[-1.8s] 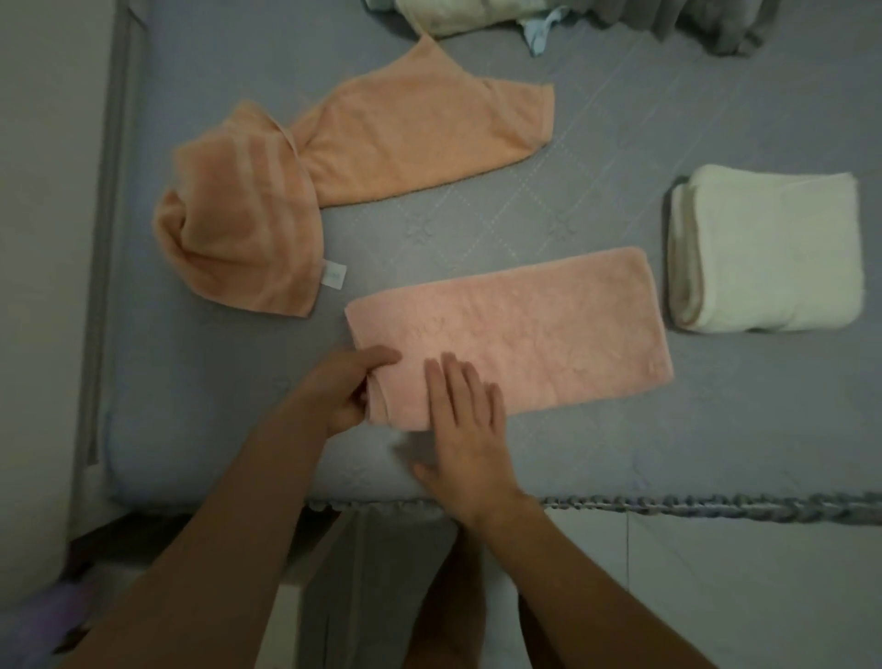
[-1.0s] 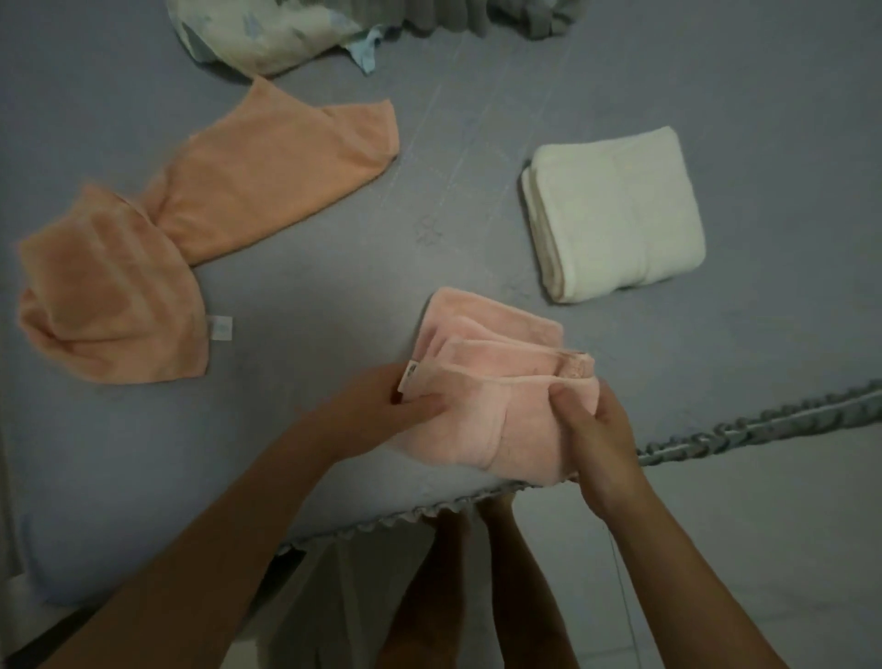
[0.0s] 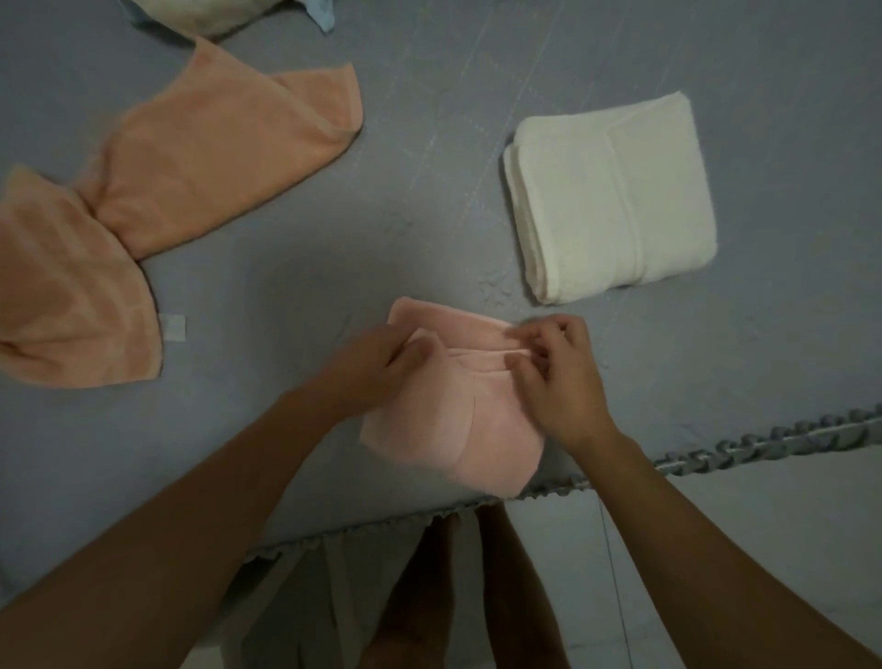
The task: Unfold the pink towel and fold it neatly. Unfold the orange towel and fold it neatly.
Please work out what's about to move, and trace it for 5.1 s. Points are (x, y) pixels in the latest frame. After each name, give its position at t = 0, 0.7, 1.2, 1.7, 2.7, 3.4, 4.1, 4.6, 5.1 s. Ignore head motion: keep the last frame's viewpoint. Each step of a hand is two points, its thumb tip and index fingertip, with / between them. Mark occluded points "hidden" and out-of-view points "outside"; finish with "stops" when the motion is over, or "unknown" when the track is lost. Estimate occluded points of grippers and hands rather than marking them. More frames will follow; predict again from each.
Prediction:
pink towel: (458, 400) (456, 398) (463, 392) (512, 323) (634, 167) (627, 197) stops
orange towel: (145, 207) (145, 207) (145, 207) (145, 207) (145, 207) (145, 207) (212, 261) (250, 321) (307, 339)
left hand: (424, 340)/(414, 352) (388, 332)/(390, 351) (400, 333)/(389, 329) (427, 278)/(449, 295) (595, 175)/(542, 125) (271, 267)/(282, 243) (178, 347)/(185, 331) (174, 294)/(225, 328) (255, 387)/(285, 354)
right hand: (513, 360)/(511, 342) (516, 375)/(527, 375) (517, 366)/(536, 364) (597, 306)/(594, 291) (697, 132)/(716, 81) (434, 240)/(436, 204) (170, 280)/(189, 298) (211, 262)/(220, 290) (313, 348)/(321, 369)

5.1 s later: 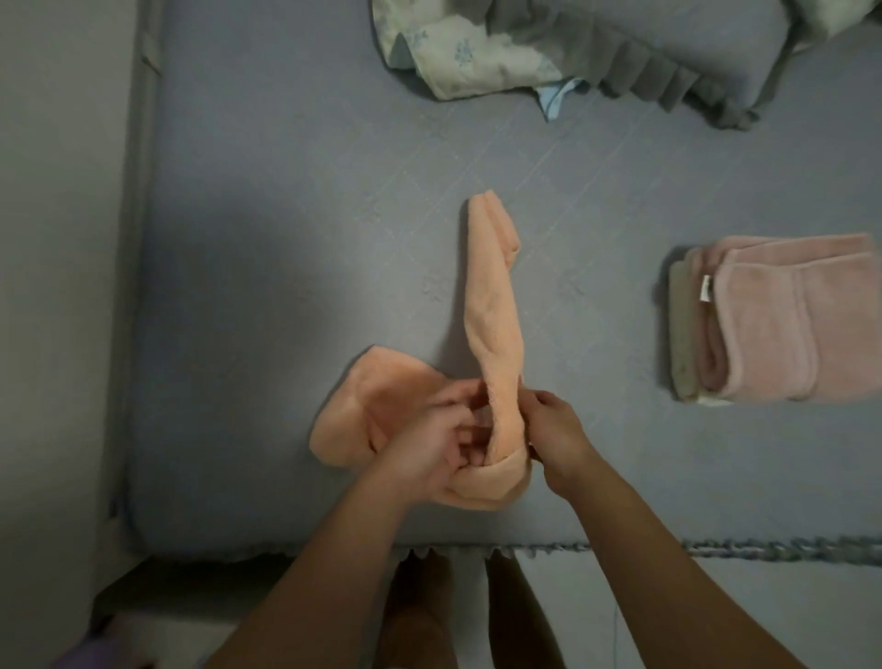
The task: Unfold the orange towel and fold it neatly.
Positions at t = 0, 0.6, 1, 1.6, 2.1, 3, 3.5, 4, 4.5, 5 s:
orange towel: (493, 375) (507, 400) (485, 392) (495, 401) (602, 171) (486, 380) (481, 369) (512, 354) (499, 324) (488, 319)
left hand: (485, 415)/(503, 391) (474, 377)/(478, 418) (349, 389)/(359, 398) (397, 448)/(403, 443) outside (361, 408)/(341, 395) (363, 289)/(373, 290) (441, 229)/(438, 231) (385, 211)/(377, 203) (378, 210)/(379, 205)
right hand: (514, 388)/(503, 404) (618, 393)/(607, 406) (679, 396)/(672, 402) (647, 414)/(641, 413) outside (588, 397)/(600, 383) (541, 298)/(551, 300) (607, 291)/(631, 293) (610, 284)/(616, 297) (591, 243)/(594, 244)

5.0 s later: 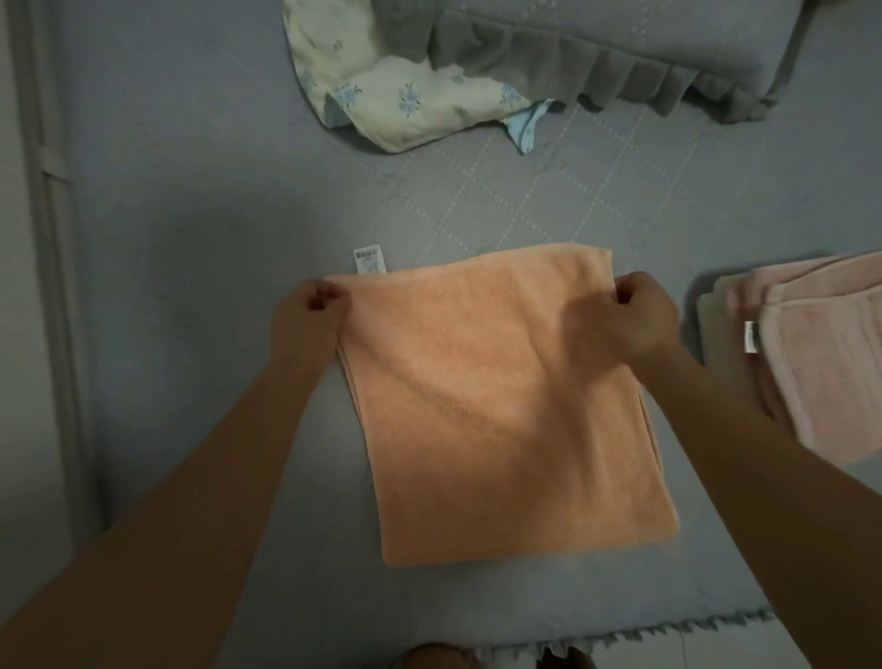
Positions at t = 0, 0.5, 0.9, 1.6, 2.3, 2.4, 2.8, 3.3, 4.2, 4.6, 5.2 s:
orange towel: (496, 403) (487, 389) (491, 391) (500, 425) (500, 450) (500, 450) (500, 450) (500, 450) (501, 438) (511, 489) (490, 404)
left hand: (346, 300)/(346, 295) (383, 420)/(358, 413) (391, 512)/(378, 518) (397, 566)/(400, 580) (467, 411)/(458, 366) (441, 379)/(426, 336) (420, 348)/(395, 299) (482, 408)/(464, 361) (430, 613)/(441, 577) (405, 656)/outside (333, 371)/(331, 370)
right hand: (602, 297)/(605, 295) (599, 415)/(611, 421) (628, 484)/(638, 481) (651, 516)/(653, 529) (479, 417)/(477, 364) (482, 383)/(484, 327) (479, 344)/(494, 285) (532, 423)/(536, 364) (660, 549)/(644, 529) (700, 595)/(689, 580) (617, 307)/(610, 301)

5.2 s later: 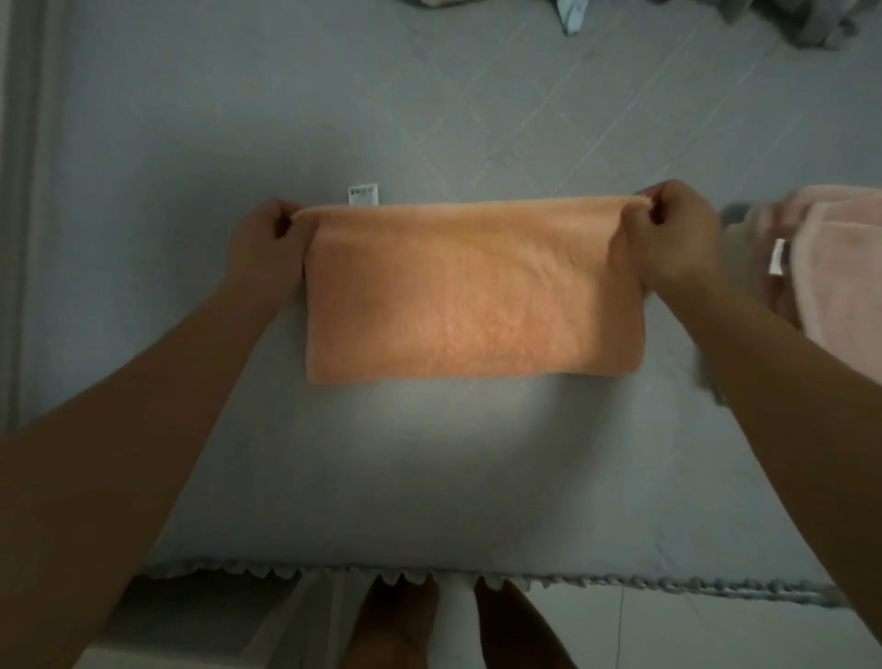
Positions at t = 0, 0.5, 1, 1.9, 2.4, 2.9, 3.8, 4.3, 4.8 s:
orange towel: (475, 290) (476, 284) (476, 284) (476, 289) (424, 324) (417, 389) (423, 287) (427, 271) (427, 271)
left hand: (310, 215)/(310, 222) (362, 236)/(363, 192) (383, 275)/(355, 222) (358, 249)/(342, 220) (320, 419)/(334, 424) (318, 512)/(292, 503) (337, 220)/(336, 237) (349, 213)/(345, 174) (400, 269)/(397, 216)
right hand: (639, 204)/(631, 203) (541, 216)/(570, 158) (585, 263)/(618, 204) (587, 346)/(624, 356) (494, 327)/(502, 340) (484, 532)/(510, 484) (500, 222)/(511, 249) (482, 217)/(512, 164) (485, 264)/(520, 215)

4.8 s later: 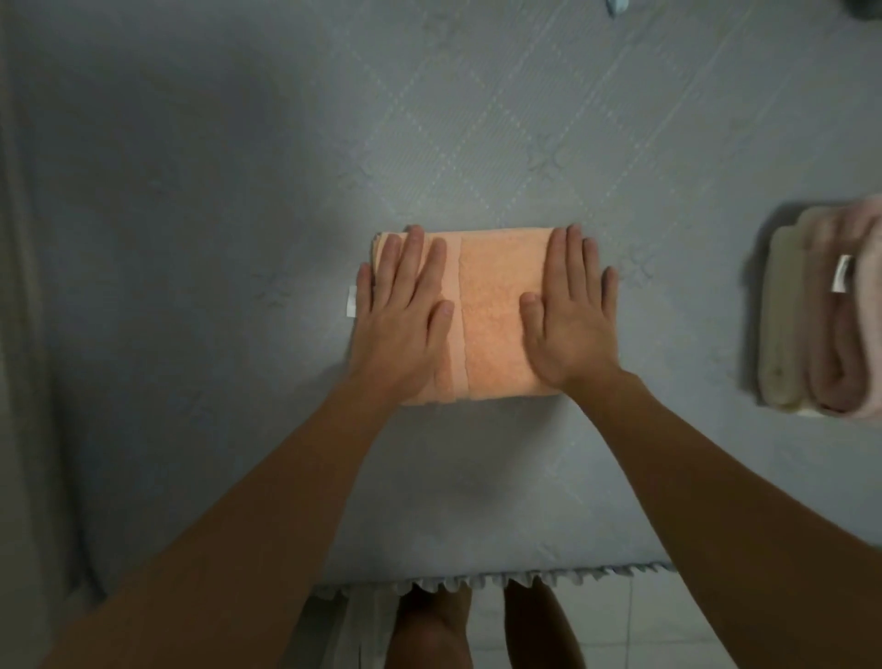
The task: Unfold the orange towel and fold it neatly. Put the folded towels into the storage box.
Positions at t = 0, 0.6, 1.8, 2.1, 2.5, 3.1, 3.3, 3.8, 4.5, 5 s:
pink towel: (846, 306) (846, 306) (846, 306) outside outside hidden hidden hidden outside outside
orange towel: (482, 314) (509, 362) outside outside outside hidden hidden hidden hidden outside
cream folded towel: (783, 317) (783, 317) hidden hidden (793, 428) hidden hidden hidden hidden hidden
left hand: (442, 304)/(433, 247) (424, 352)/(443, 357) outside outside/(823, 326) outside/(868, 338) unknown
right hand: (529, 292)/(563, 238) (593, 341)/(578, 366) outside outside outside unknown

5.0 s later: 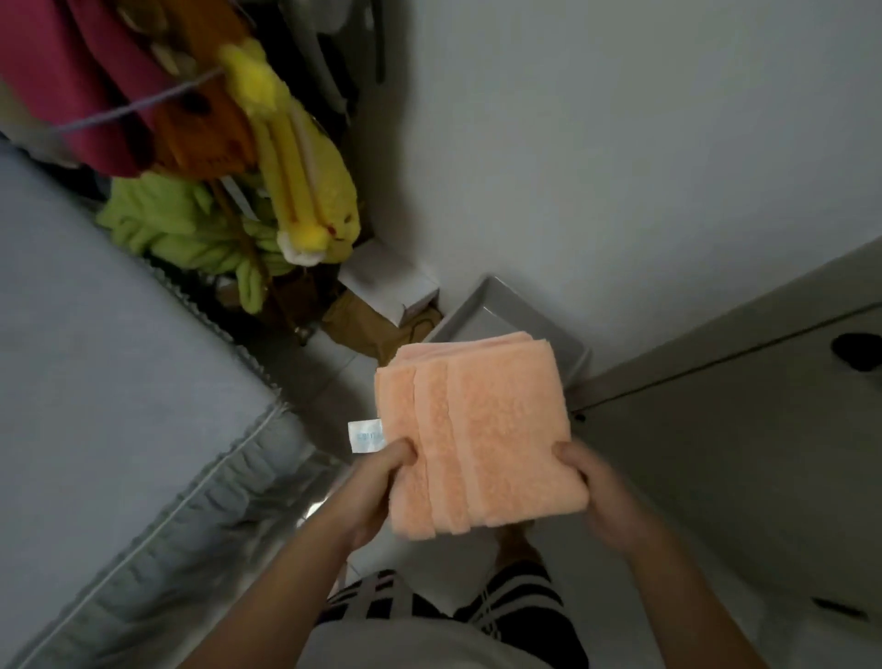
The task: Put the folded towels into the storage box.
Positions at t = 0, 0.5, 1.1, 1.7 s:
pink towel: (455, 346) (498, 345) (444, 371) (431, 368)
orange towel: (478, 437) (553, 397) (496, 400) (474, 396)
left hand: (420, 462)/(433, 442) (534, 435)/(525, 425) (484, 437)/(474, 430) (458, 421)/(443, 424)
right hand: (545, 447)/(528, 433) (605, 371)/(578, 377) (531, 372)/(519, 378) (498, 376)/(491, 384)

